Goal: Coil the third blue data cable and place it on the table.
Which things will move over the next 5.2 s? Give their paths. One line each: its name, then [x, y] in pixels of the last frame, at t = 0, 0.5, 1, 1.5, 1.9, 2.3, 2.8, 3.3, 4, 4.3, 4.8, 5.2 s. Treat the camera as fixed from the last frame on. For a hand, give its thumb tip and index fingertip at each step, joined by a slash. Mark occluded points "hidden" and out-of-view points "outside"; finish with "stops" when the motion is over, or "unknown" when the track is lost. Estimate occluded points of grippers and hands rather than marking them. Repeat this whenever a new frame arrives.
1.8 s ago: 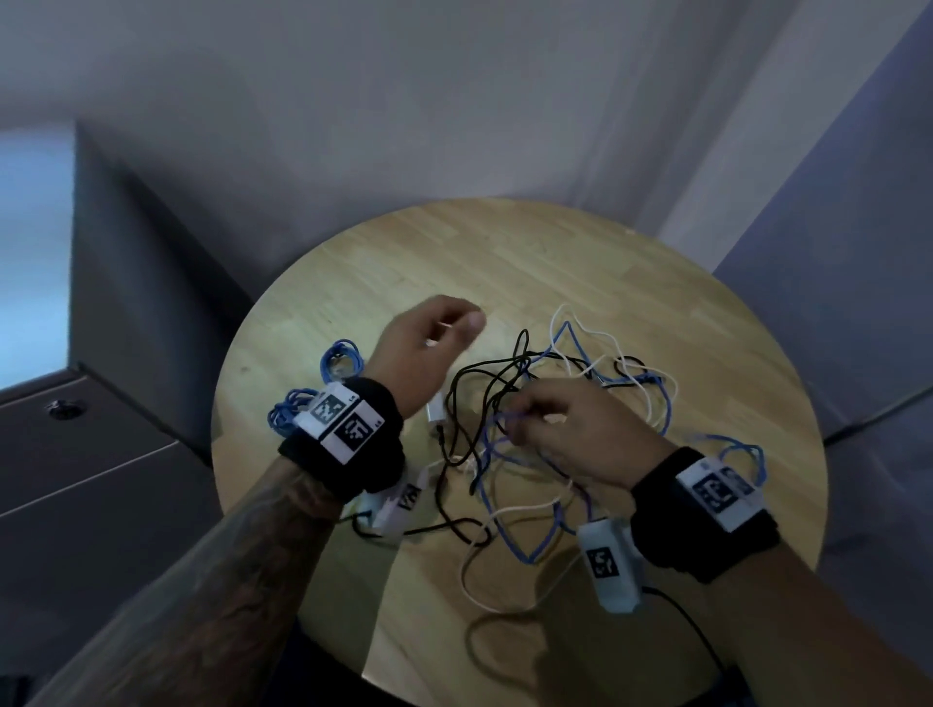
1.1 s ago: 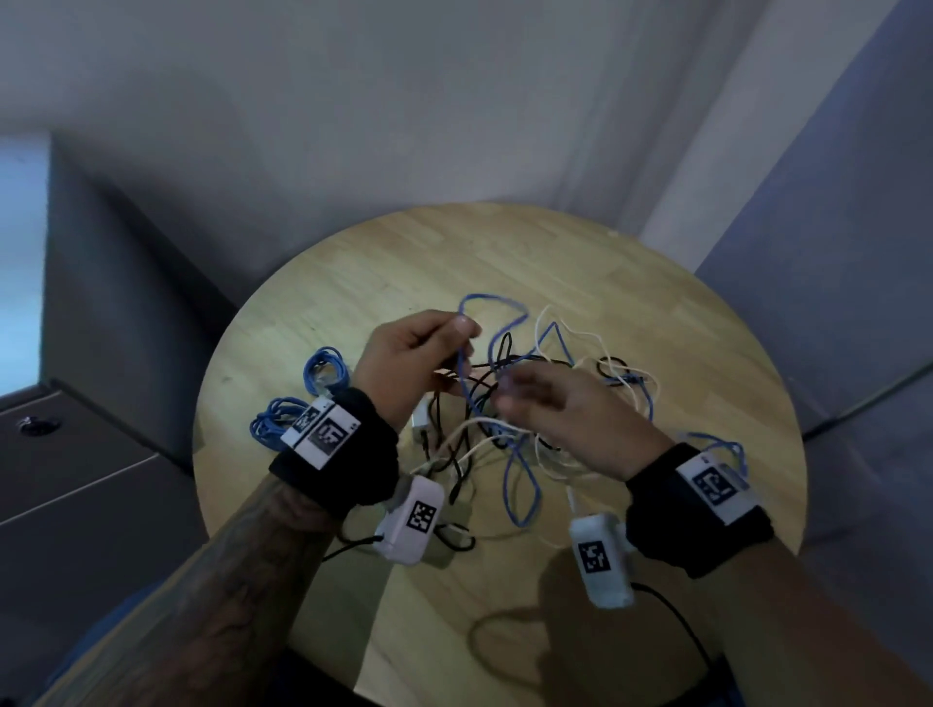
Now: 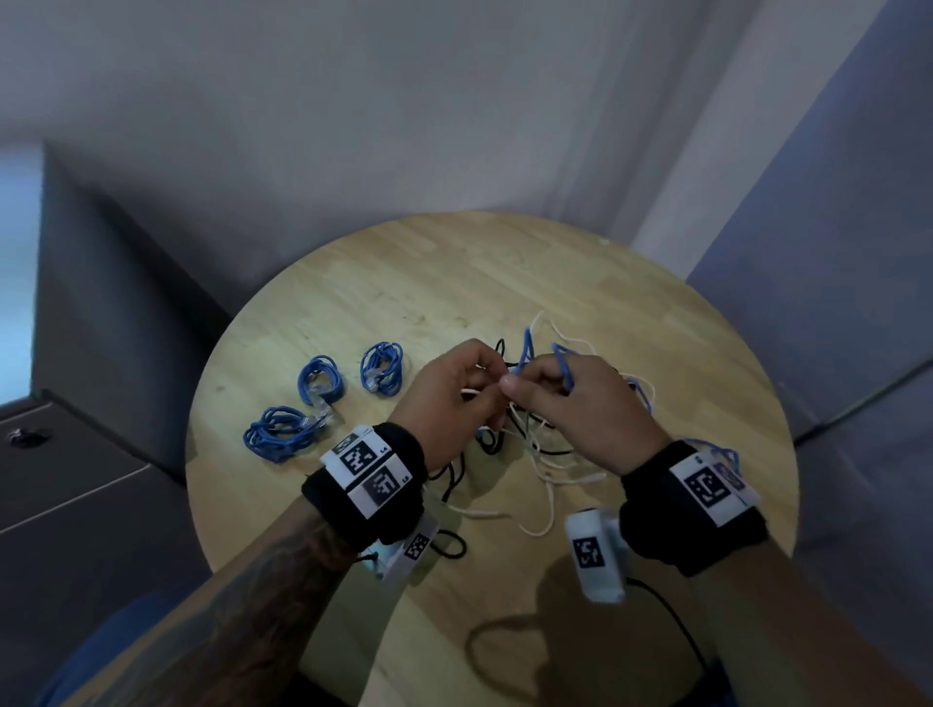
long blue data cable: [542, 360] [548, 353] [566, 314] [585, 326] [626, 291] [551, 356] [558, 348] [587, 359] [654, 316] [564, 354] [574, 339] [636, 335]
black cable with white charger: [474, 445] [474, 445] [474, 445] [503, 434] [514, 446] [508, 452] [504, 445] [512, 451] [503, 451] [499, 464] stops
white cable: [542, 445] [542, 445] [542, 445] [523, 448] [520, 450] [526, 454] [514, 445] [516, 456] [523, 443] [514, 460] [534, 441] [550, 434]
left hand: [498, 383]/[493, 382] [503, 411]/[494, 316] [507, 405]/[517, 375] [498, 363]/[497, 347] [501, 397]/[508, 402] [493, 357]/[492, 381] [492, 363]/[494, 381] [493, 367]/[497, 387] [494, 383]/[502, 387] [489, 369]/[504, 375] [503, 386]/[509, 379] [512, 377]/[515, 378]
right hand: [504, 378]/[513, 399] [478, 379]/[498, 396] [547, 315]/[550, 322] [513, 373]/[514, 364] [640, 252]/[630, 272] [502, 394]/[521, 393] [529, 347]/[534, 360] [541, 334]/[557, 323] [659, 279]/[660, 286] [508, 359]/[521, 356] [569, 303]/[550, 329] [634, 280]/[630, 311]

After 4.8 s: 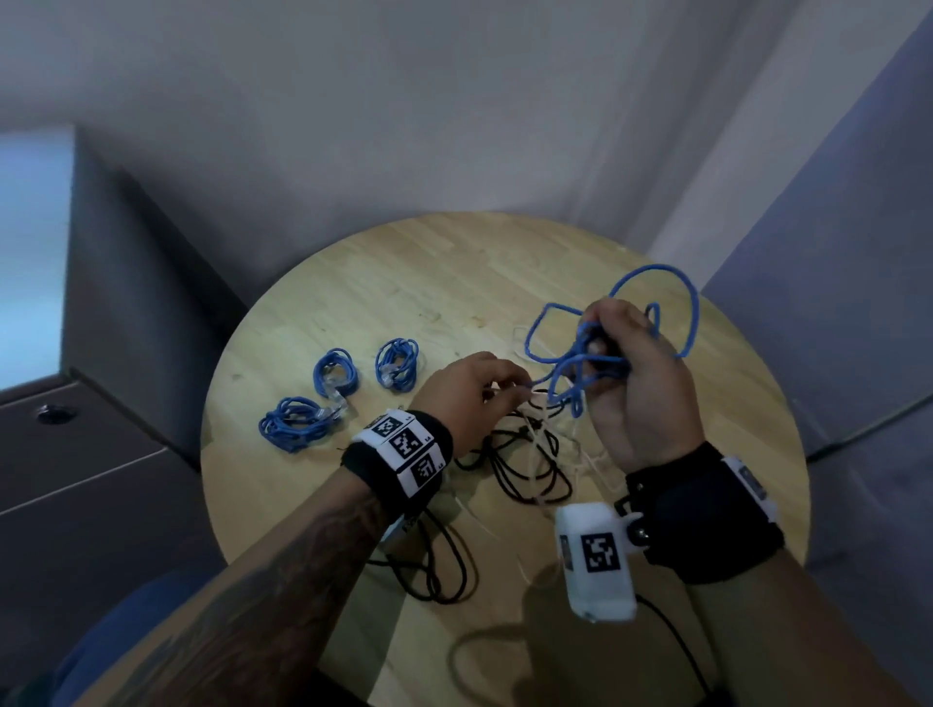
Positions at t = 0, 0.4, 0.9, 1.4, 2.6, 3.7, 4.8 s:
long blue data cable: [595, 346] [658, 345] [701, 339] [589, 385] [480, 320] [456, 293] [422, 298]
black cable with white charger: [507, 469] [513, 471] [514, 481] [513, 476] [456, 511] [456, 511] [467, 484]
white cable: [551, 445] [568, 439] [571, 424] [555, 425] [442, 457] [474, 456] [571, 432]
left hand: [519, 388]/[525, 382] [530, 380]/[532, 381] [506, 388]/[519, 368] [526, 370]/[522, 382] [441, 341]/[446, 339] [397, 310]/[409, 304] [366, 313]/[378, 304]
right hand: [592, 309]/[573, 334] [661, 289]/[655, 320] [698, 285]/[695, 317] [554, 382]/[560, 386] [455, 432]/[479, 322] [518, 388]/[501, 358] [468, 491]/[455, 478]

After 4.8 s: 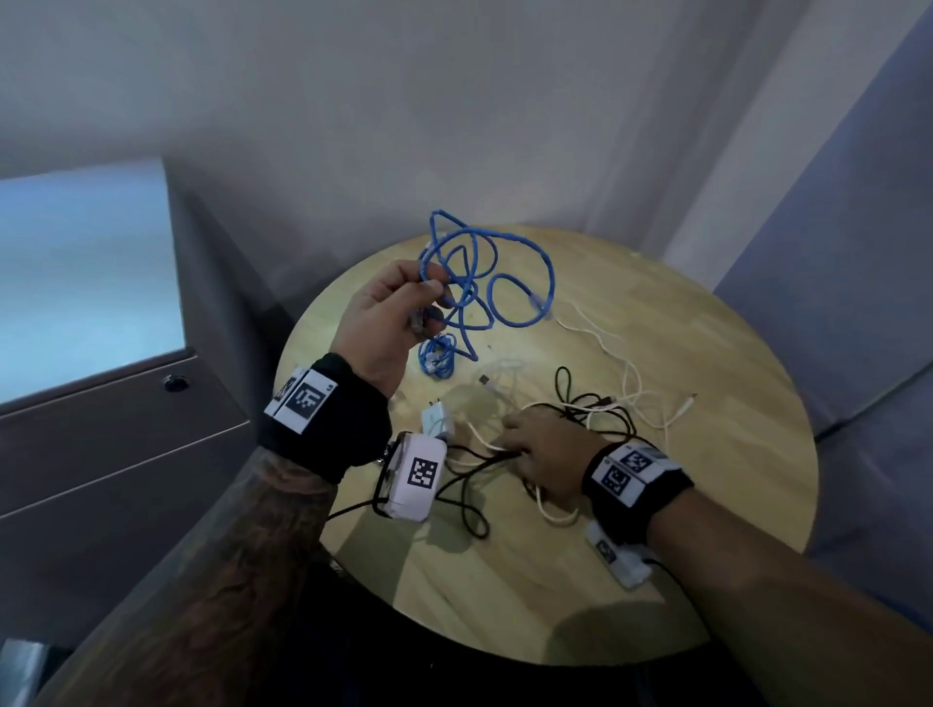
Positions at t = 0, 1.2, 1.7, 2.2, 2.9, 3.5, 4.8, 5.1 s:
long blue data cable: [474, 280] [481, 265] [469, 254] [356, 200] [536, 399] [604, 375] [577, 394] [547, 417]
black cable with white charger: [503, 455] [490, 447] [509, 426] [542, 457] [619, 438] stops
white cable: [598, 396] [803, 421] stops
left hand: [428, 293]/[438, 285] [428, 265]/[443, 269] [419, 266]/[432, 263] [325, 228]/[335, 223] [516, 381]/[526, 364] [472, 386]/[461, 405] [554, 429]/[557, 435] [502, 344]/[524, 344]
right hand: [503, 465]/[490, 454] [479, 420]/[470, 419] [514, 376]/[510, 383] [557, 430]/[551, 443] [541, 369]/[532, 359] [669, 329]/[693, 326] [638, 287]/[633, 298] [649, 319]/[679, 295]

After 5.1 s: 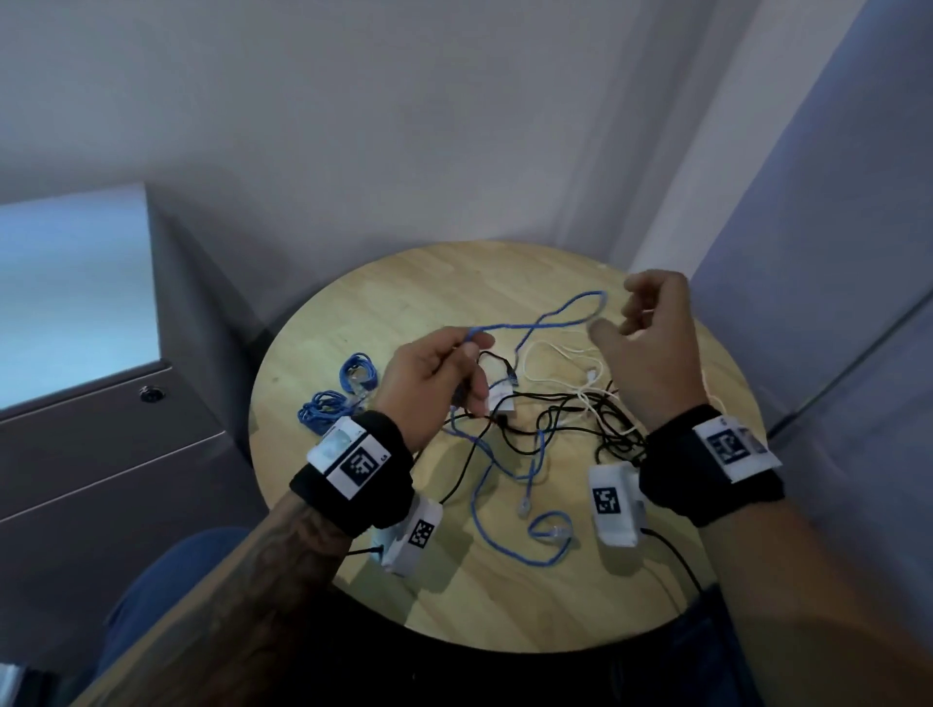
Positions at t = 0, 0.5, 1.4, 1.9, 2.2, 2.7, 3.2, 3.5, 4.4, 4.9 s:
long blue data cable: [503, 415] [480, 441] [521, 426] [473, 429] [465, 413] [537, 422] [490, 416] [519, 441] [510, 431] [474, 394]
left hand: [459, 349]/[480, 348] [436, 349]/[454, 353] [475, 372]/[497, 384] [441, 359]/[461, 346] [440, 359]/[456, 345] [474, 378]/[492, 380] [440, 355]/[453, 351] [478, 374]/[502, 394] [483, 366]/[496, 386] [431, 336]/[445, 329]
right hand: [592, 322]/[617, 299] [555, 519]/[564, 506] [526, 358]/[528, 366] [472, 438]/[448, 421] [465, 445]/[451, 446] [540, 356]/[530, 366] [483, 394]/[490, 415] [519, 350]/[515, 356] [515, 366]/[512, 371] [476, 404]/[463, 407]

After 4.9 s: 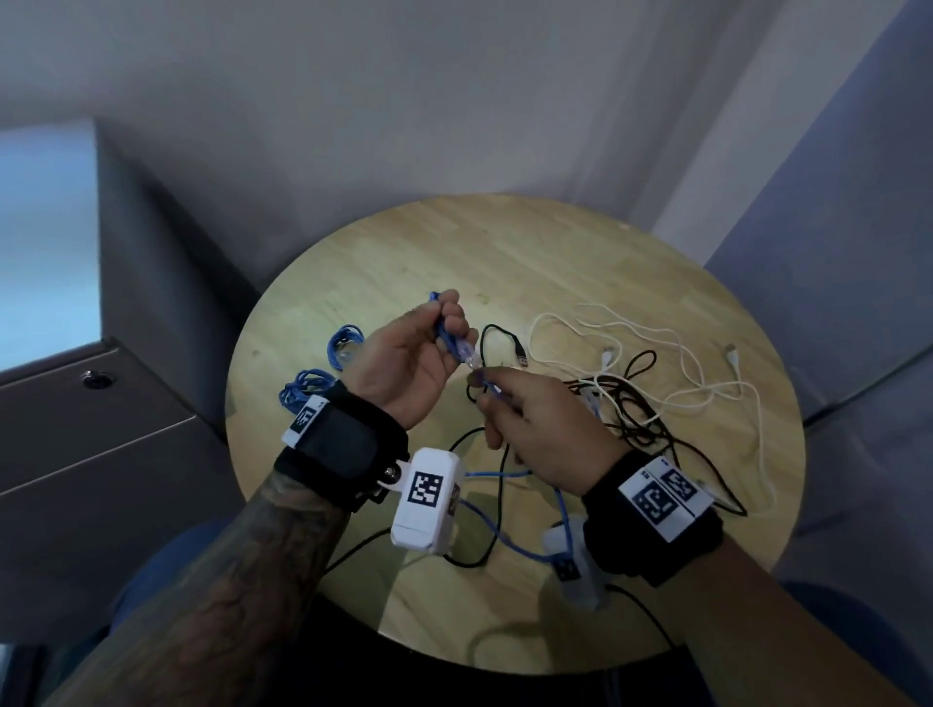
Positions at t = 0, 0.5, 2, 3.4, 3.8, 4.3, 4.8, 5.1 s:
long blue data cable: [478, 382] [498, 388] [443, 321] [426, 301] [486, 329] [472, 326] [435, 312] [482, 339]
black cable with white charger: [605, 408] [605, 408] [605, 408] [605, 408] [605, 408] [523, 435] [529, 430] [525, 449]
left hand: [429, 312]/[445, 304] [464, 336]/[475, 334] [413, 290]/[426, 291] [389, 275]/[404, 273] [487, 336]/[481, 358] [468, 329]/[457, 354] [421, 302]/[422, 325] [483, 338]/[454, 362]
right hand: [481, 395]/[465, 396] [500, 379]/[483, 388] [479, 392]/[466, 416] [500, 378]/[489, 391] [514, 402]/[486, 376] [590, 358]/[561, 350] [572, 347]/[570, 350] [524, 332]/[514, 351]

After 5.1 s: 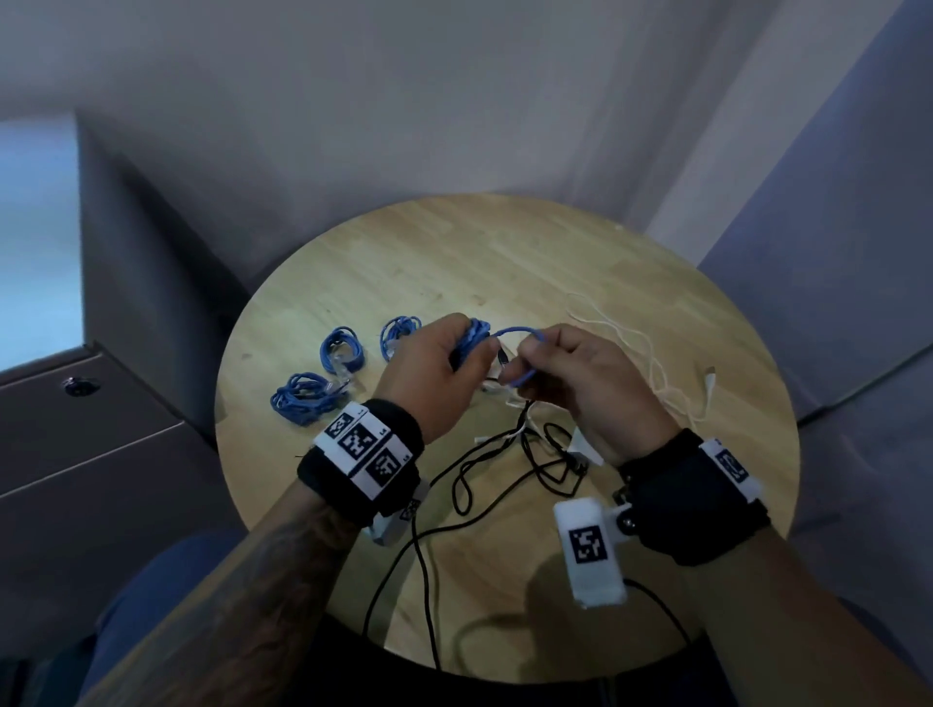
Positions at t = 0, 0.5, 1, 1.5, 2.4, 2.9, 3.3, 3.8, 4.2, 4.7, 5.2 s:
long blue data cable: [481, 343] [520, 384] [498, 363] [512, 363] [485, 366] [497, 379] [504, 375] [515, 392] [506, 391] [491, 368] [496, 371]
left hand: [482, 341]/[453, 366] [510, 362]/[500, 398] [472, 319]/[481, 353] [477, 334]/[500, 362] [461, 325]/[466, 347] [487, 337]/[494, 368] [484, 342]/[489, 362] [516, 375]/[506, 383] [493, 364]/[504, 383] [471, 335]/[493, 345] [476, 338]/[503, 348]
right hand: [524, 335]/[514, 355] [555, 317]/[558, 327] [525, 354]/[515, 366] [529, 365]/[537, 375] [563, 341]/[546, 328] [524, 356]/[511, 341] [494, 344]/[505, 364] [574, 305]/[550, 324] [652, 278]/[622, 296] [525, 358]/[515, 356] [516, 353]/[523, 350]

